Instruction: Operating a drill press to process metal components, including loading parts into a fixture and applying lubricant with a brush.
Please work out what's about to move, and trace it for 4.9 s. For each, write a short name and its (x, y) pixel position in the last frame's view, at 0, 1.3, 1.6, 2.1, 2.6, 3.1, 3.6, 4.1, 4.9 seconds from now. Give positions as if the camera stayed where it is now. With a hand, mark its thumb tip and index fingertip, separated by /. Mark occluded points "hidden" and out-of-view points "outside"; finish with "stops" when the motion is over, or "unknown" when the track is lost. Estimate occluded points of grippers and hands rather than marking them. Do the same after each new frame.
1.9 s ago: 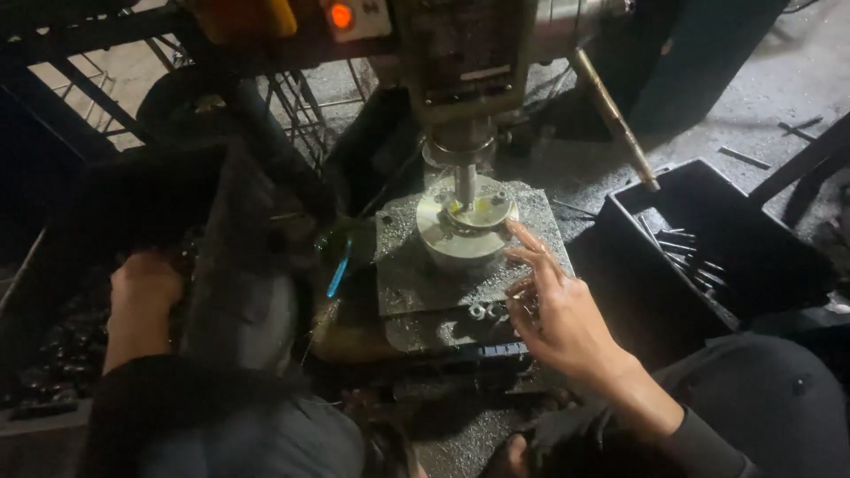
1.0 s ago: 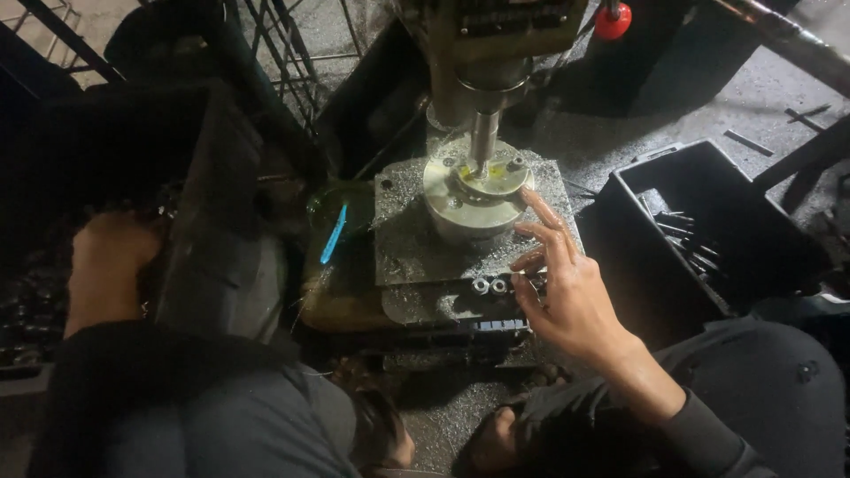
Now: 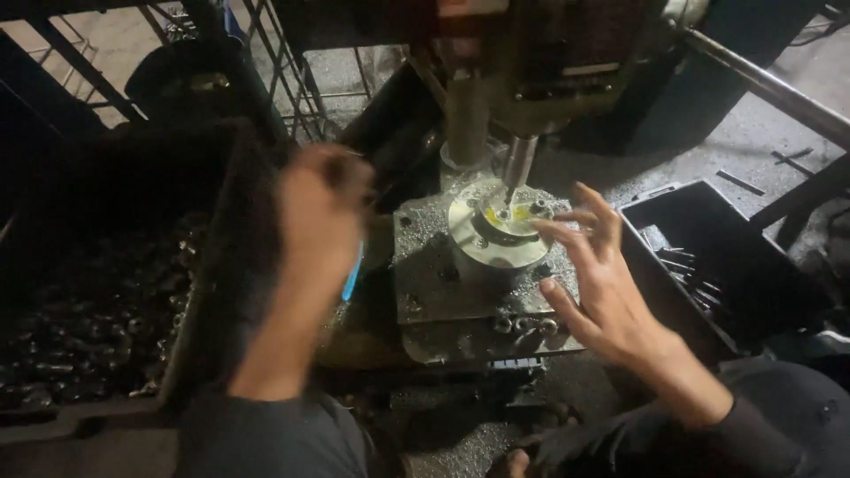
small metal bushing: (340, 173) hidden hidden hidden (453, 232) (442, 211) (458, 198) (504, 220) (508, 223)
left hand: (364, 167)/(363, 163) (451, 222)/(477, 220) (474, 238)/(499, 234) (503, 234)/(487, 226) (452, 263)/(481, 247) (445, 222)/(459, 202) (476, 223)/(464, 161) (494, 223)/(493, 160) (495, 219)/(508, 149)
right hand: (542, 282)/(532, 229) (554, 305)/(541, 281) (537, 309)/(554, 274) (542, 311)/(542, 271) (658, 327)/(648, 328) (631, 335)/(616, 267) (576, 214)/(603, 178) (586, 269)/(588, 253) (583, 281)/(574, 265)

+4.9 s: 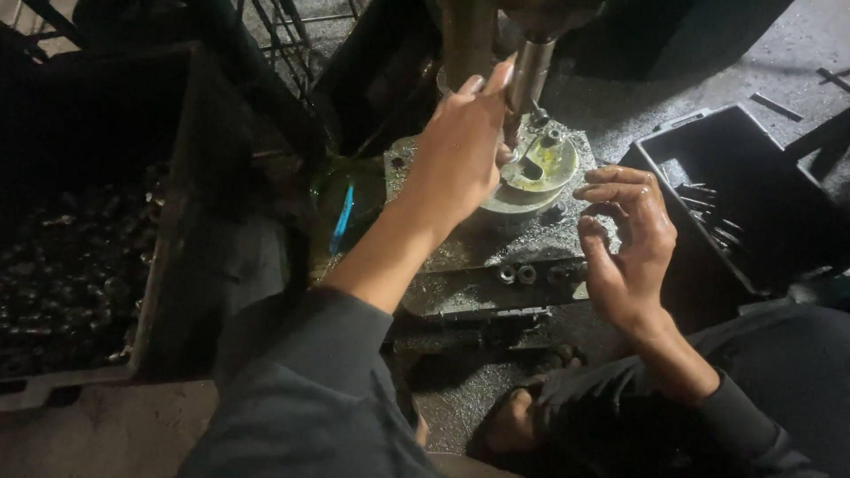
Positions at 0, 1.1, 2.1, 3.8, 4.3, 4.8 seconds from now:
blue toothbrush: (344, 216) (344, 215) (321, 184) (482, 170) (399, 147) (352, 181)
left hand: (496, 149)/(512, 59) (329, 200)/(306, 186) (316, 246)/(301, 200) (464, 216)/(472, 168) (377, 229)/(391, 153) (354, 245)/(320, 176)
right hand: (596, 218)/(587, 200) (548, 269)/(548, 235) (541, 276)/(539, 249) outside outside (798, 211)/outside

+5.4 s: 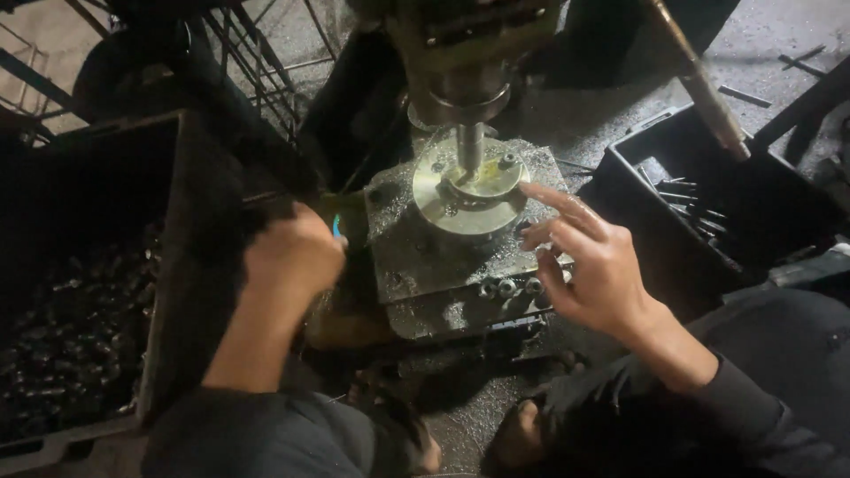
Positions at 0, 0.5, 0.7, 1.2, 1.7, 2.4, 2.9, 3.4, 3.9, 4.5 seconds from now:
blue toothbrush: (336, 230) (326, 251) stops
small metal bushing: hidden hidden hidden hidden (152, 247) (150, 246) (148, 244) (276, 213) (328, 184) (389, 150)
left hand: (338, 237)/(293, 210) (147, 262)/(147, 252) (155, 266)/(165, 260) (158, 274)/(169, 268) (170, 264)/(170, 252) (161, 265)/(169, 285) (141, 252)/(159, 270) (259, 213)/(272, 182) (394, 235)/(449, 195) (422, 192)/(426, 156)
right hand: (545, 249)/(530, 252) (541, 253)/(519, 257) (540, 257)/(520, 261) (540, 257)/(522, 265) (538, 260)/(522, 266) (536, 261)/(521, 269) (537, 261)/(520, 267) (531, 260)/(514, 246) (494, 238)/(479, 170) (521, 276)/(512, 237)

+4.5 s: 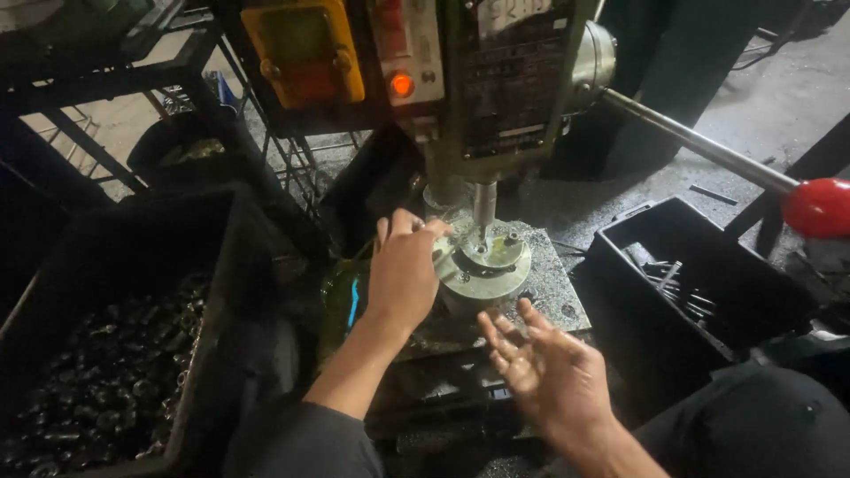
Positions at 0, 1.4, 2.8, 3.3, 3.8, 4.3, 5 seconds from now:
small metal bushing: (481, 248) (473, 296) hidden hidden hidden hidden hidden
small metal bushing: (418, 226) (449, 275) (375, 271) (384, 275) (410, 259) (441, 241) (483, 251)
left hand: (444, 262)/(449, 233) (480, 303)/(474, 290) (374, 278)/(395, 269) (377, 290)/(407, 270) (388, 283)/(432, 259) (465, 262)/(456, 228) (463, 252)/(460, 228)
right hand: (531, 341)/(522, 306) (549, 344)/(505, 322) (489, 293)/(478, 248) (489, 292)/(468, 241) (497, 293)/(483, 244) (528, 293)/(534, 240) (559, 296)/(552, 267)

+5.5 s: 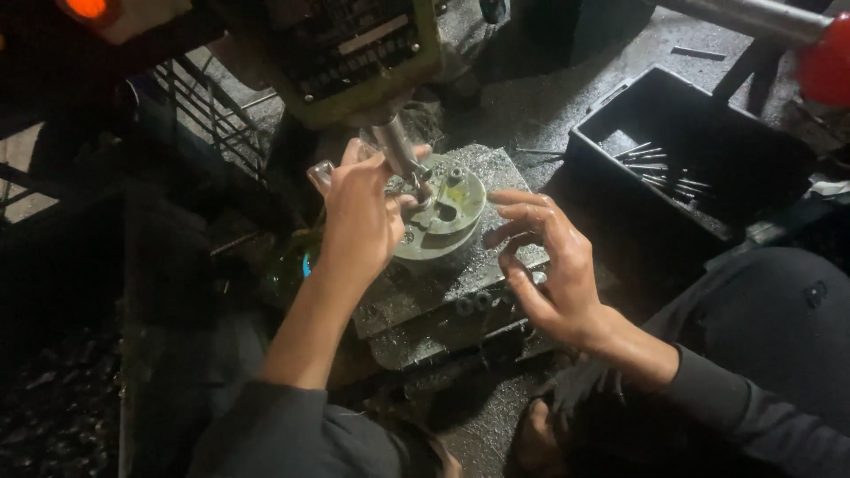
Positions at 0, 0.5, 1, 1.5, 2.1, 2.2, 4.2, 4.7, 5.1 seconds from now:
blue toothbrush: (307, 266) (310, 276) (313, 285) (301, 267) (265, 264) (258, 262) (406, 249) (280, 267) (301, 268)
drill press feed handle with red knob: (750, 13) (750, 13) (750, 13) (750, 13) (750, 13) (750, 13) (657, 13) (626, 55) (522, 112)
left hand: (426, 195)/(424, 157) (343, 198)/(342, 150) (298, 290)/(269, 283) (310, 299)/(295, 285) (265, 325)/(257, 278) (254, 321)/(248, 274) (408, 315)/(399, 235) (312, 333)/(257, 271) (333, 322)/(279, 270)
right hand: (504, 258)/(500, 216) (485, 316)/(466, 227) (487, 307)/(466, 280) (479, 330)/(456, 309) (476, 325)/(453, 308) (476, 325)/(453, 308) (800, 207)/outside (699, 213)/(749, 94) (564, 223)/(573, 186)

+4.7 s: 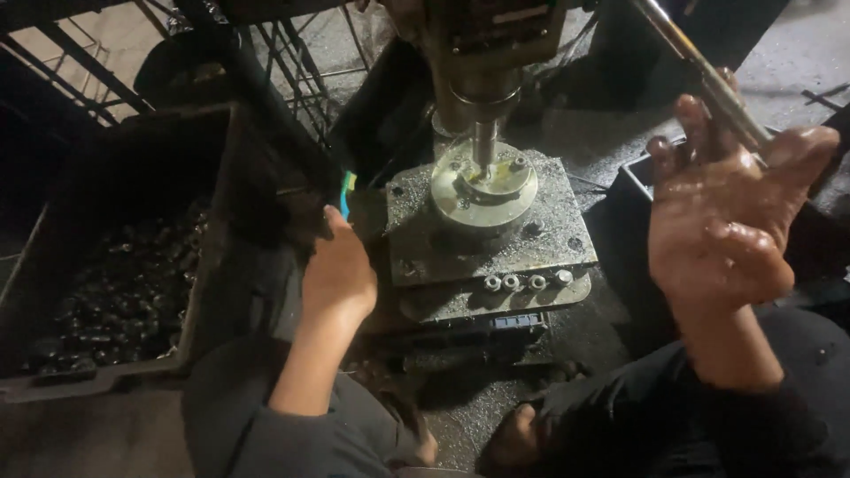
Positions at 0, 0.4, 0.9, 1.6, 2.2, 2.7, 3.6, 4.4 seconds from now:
blue toothbrush: (344, 203) (351, 216) (345, 237) stops
drill press feed handle with red knob: (697, 66) (609, 93) stops
left hand: (353, 268)/(322, 203) (364, 273)/(330, 214) (308, 229)/(277, 199) (183, 234)/(170, 231) (180, 222)/(155, 227) (176, 237)/(164, 233) (179, 238)/(170, 235) (176, 178)/(183, 172)
right hand: (722, 227)/(785, 130) (599, 226)/(616, 195) (581, 213)/(577, 194) (569, 226)/(566, 206) (563, 229)/(562, 211) (562, 230)/(559, 215) (556, 234)/(552, 228) (551, 237)/(543, 232)

